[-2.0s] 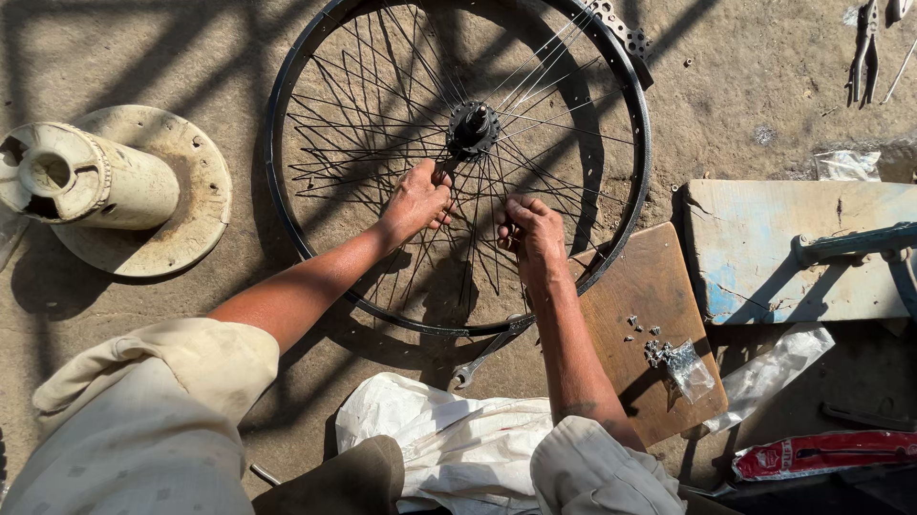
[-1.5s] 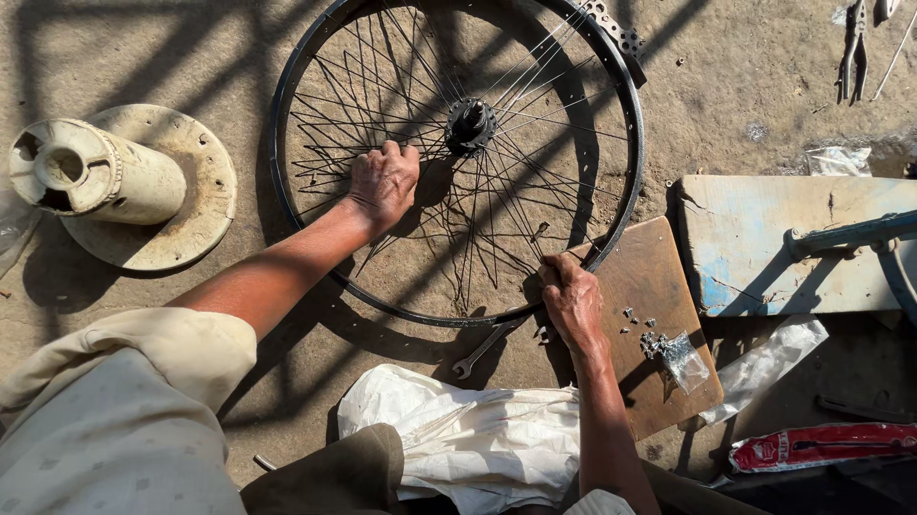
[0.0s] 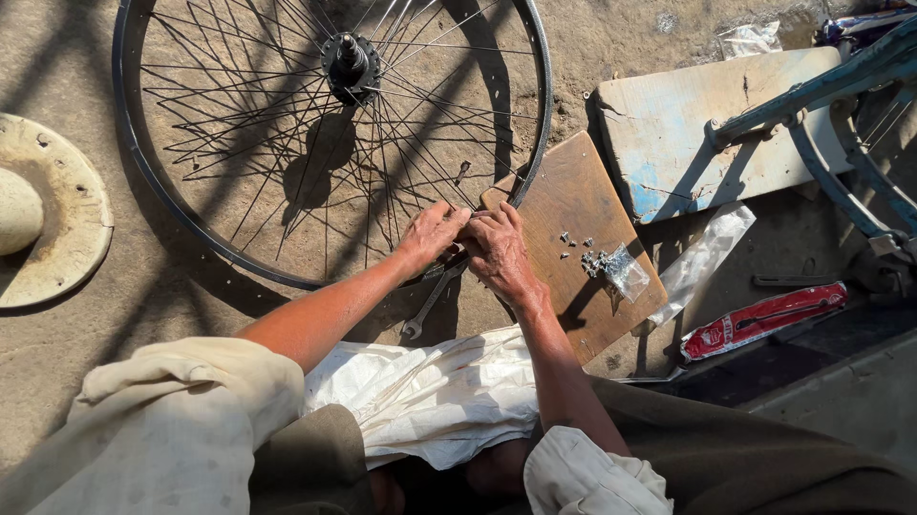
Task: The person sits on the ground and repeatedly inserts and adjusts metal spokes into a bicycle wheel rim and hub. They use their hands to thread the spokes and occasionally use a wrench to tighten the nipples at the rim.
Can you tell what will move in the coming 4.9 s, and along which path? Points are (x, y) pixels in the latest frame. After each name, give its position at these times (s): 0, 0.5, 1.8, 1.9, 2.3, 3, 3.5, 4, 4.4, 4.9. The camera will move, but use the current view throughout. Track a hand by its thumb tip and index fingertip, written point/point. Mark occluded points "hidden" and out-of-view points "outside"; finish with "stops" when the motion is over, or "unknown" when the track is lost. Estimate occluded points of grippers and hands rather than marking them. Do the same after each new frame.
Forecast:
black spoked bicycle wheel: (344, 74) (347, 72) (362, 72) (362, 68) (369, 73) (384, 82) (398, 112) (389, 105) (386, 105) (376, 105)
left hand: (462, 214)/(453, 223) (467, 204)/(466, 218) (494, 208)/(493, 217) (494, 208)/(494, 216) (498, 210)/(498, 219) (515, 214)/(515, 228) (536, 227)/(542, 246) (528, 227)/(532, 248) (523, 228)/(526, 246) (516, 226)/(522, 243)
right hand: (471, 250)/(457, 237) (572, 236)/(578, 220) (515, 230)/(515, 227) (516, 231)/(516, 228) (519, 234)/(518, 236) (538, 244)/(536, 242) (561, 259)/(561, 257) (556, 260)/(558, 260) (550, 260)/(550, 260) (542, 257)/(543, 258)

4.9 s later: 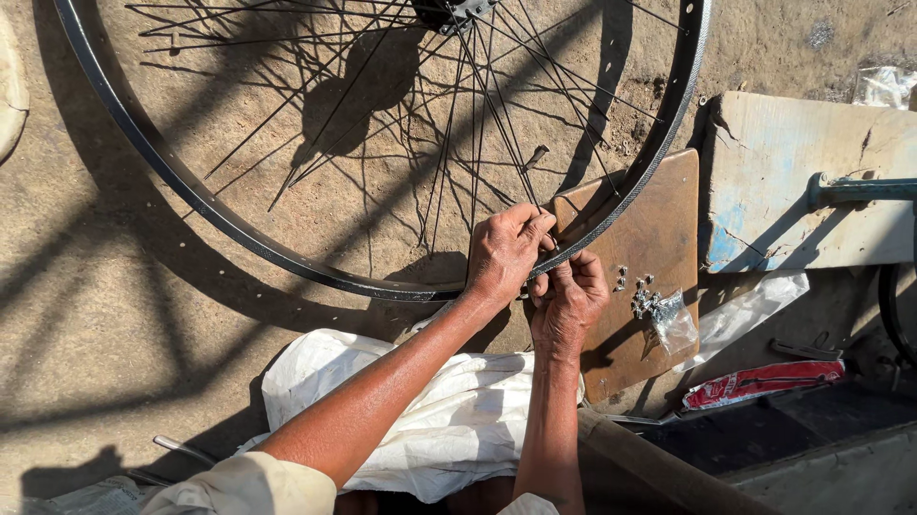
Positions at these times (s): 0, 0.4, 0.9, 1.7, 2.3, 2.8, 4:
black spoked bicycle wheel: (427, 14) outside outside outside outside outside outside
left hand: (550, 215)/(548, 234) (530, 207)/(523, 222) (498, 198)/(497, 181) (490, 200)/(478, 194) (490, 206)/(486, 198) (495, 206)/(493, 193) (507, 201)/(496, 196)
right hand: (564, 254)/(565, 255) (546, 238)/(545, 235) (504, 215)/(504, 214) (493, 214)/(493, 211) (491, 215)/(496, 213) (498, 215)/(502, 210) (502, 214)/(505, 209)

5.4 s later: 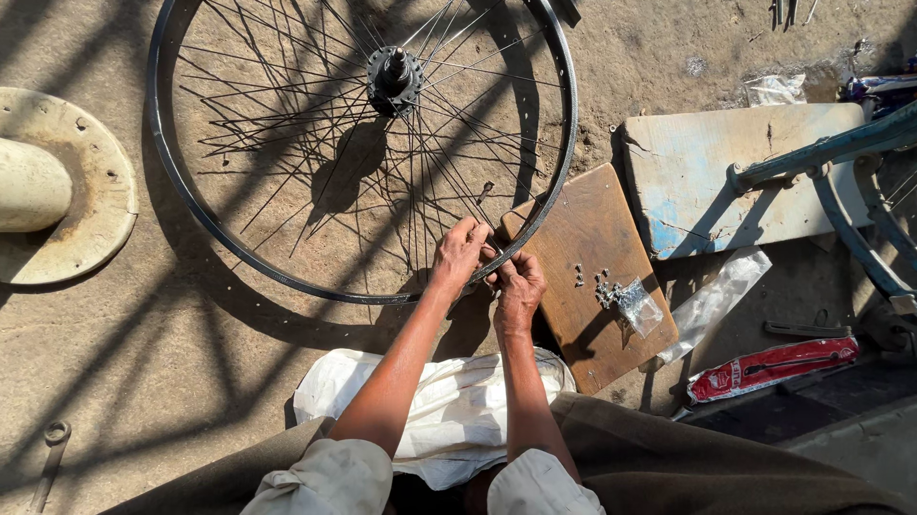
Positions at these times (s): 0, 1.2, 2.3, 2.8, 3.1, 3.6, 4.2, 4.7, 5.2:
black spoked bicycle wheel: (383, 87) (386, 88) (389, 87) (387, 87) (392, 82) (395, 81) (395, 81) (398, 79) (404, 90)
left hand: (486, 226)/(485, 231) (491, 228)/(496, 238) (495, 226)/(501, 234) (495, 227)/(496, 235) (503, 234)/(501, 233) (455, 206)/(444, 205) (458, 250)/(455, 255) (498, 240)/(494, 240) (502, 242)/(499, 241)
right hand: (505, 255)/(505, 255) (507, 252)/(508, 255) (511, 251)/(516, 253) (575, 256)/(583, 250) (590, 258)/(592, 248) (602, 256)/(605, 247) (495, 264)/(492, 263) (544, 246)/(536, 249) (515, 282)/(517, 273)

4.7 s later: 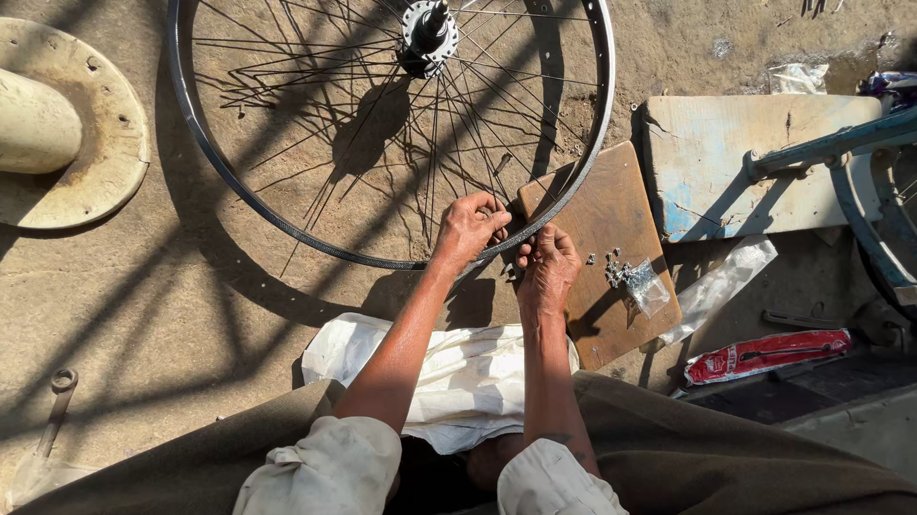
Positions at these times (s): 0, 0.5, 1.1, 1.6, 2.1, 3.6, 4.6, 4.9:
black spoked bicycle wheel: (414, 44) (419, 56) (427, 60) (424, 58) (420, 56) stops
right hand: (550, 226)/(542, 229) (519, 260)/(521, 251) (518, 257)/(522, 253) (518, 255)/(522, 251) (517, 255)/(521, 249) stops

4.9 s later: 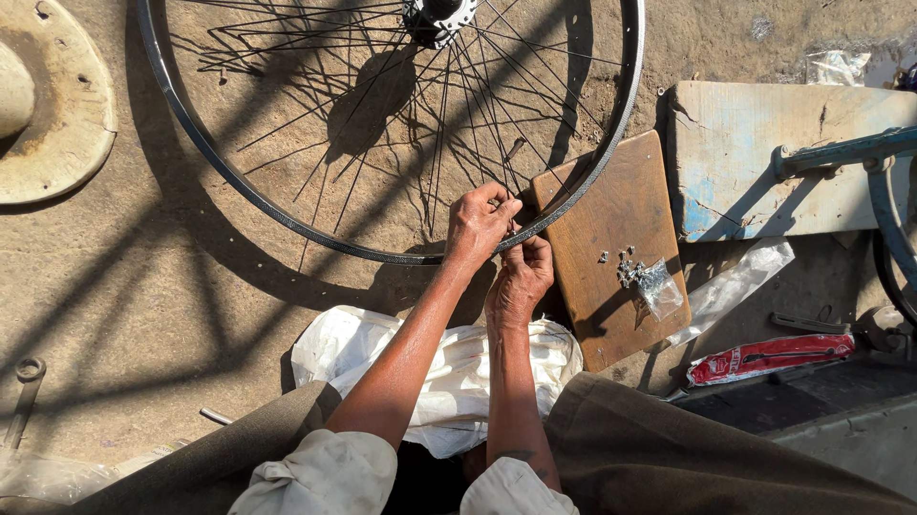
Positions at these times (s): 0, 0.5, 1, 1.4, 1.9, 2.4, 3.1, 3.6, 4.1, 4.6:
left hand: (518, 205)/(511, 207) (518, 206)/(512, 208) (517, 224)/(515, 218) (520, 223)/(512, 219) (517, 220)/(503, 218) (518, 221)/(508, 217) (517, 217)/(505, 220) (518, 218)/(507, 216) (516, 214)/(503, 214) (505, 207)/(503, 206)
right hand: (514, 236)/(519, 231) (516, 235)/(519, 229) (521, 231)/(526, 231) (517, 234)/(523, 232) (509, 239)/(518, 232) (510, 235)/(519, 230) (511, 232)/(521, 227) (512, 231)/(521, 227) (512, 227)/(520, 223) (535, 216)/(526, 217)

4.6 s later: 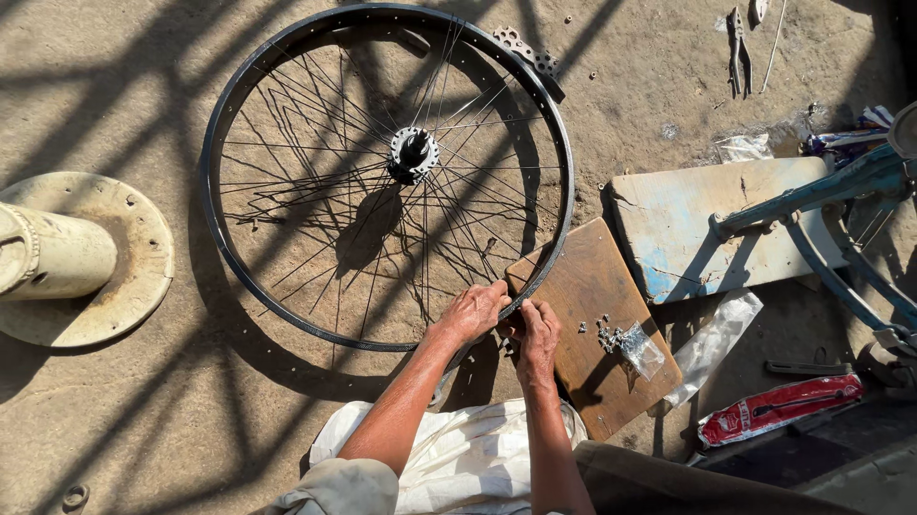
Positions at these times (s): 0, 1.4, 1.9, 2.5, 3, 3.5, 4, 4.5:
left hand: (499, 299)/(498, 297) (420, 152)/(413, 112) (403, 202)/(376, 179) (426, 227)/(428, 236) (414, 230)/(417, 247) (424, 233)/(417, 237) (364, 231)/(356, 229) (444, 247)/(440, 230)
right hand: (528, 303)/(520, 305) (545, 248)/(552, 243) (480, 269)/(475, 254) (453, 246)/(445, 238) (439, 250)/(421, 246) (493, 276)/(488, 262) (509, 283)/(509, 276) (453, 315)/(465, 308)

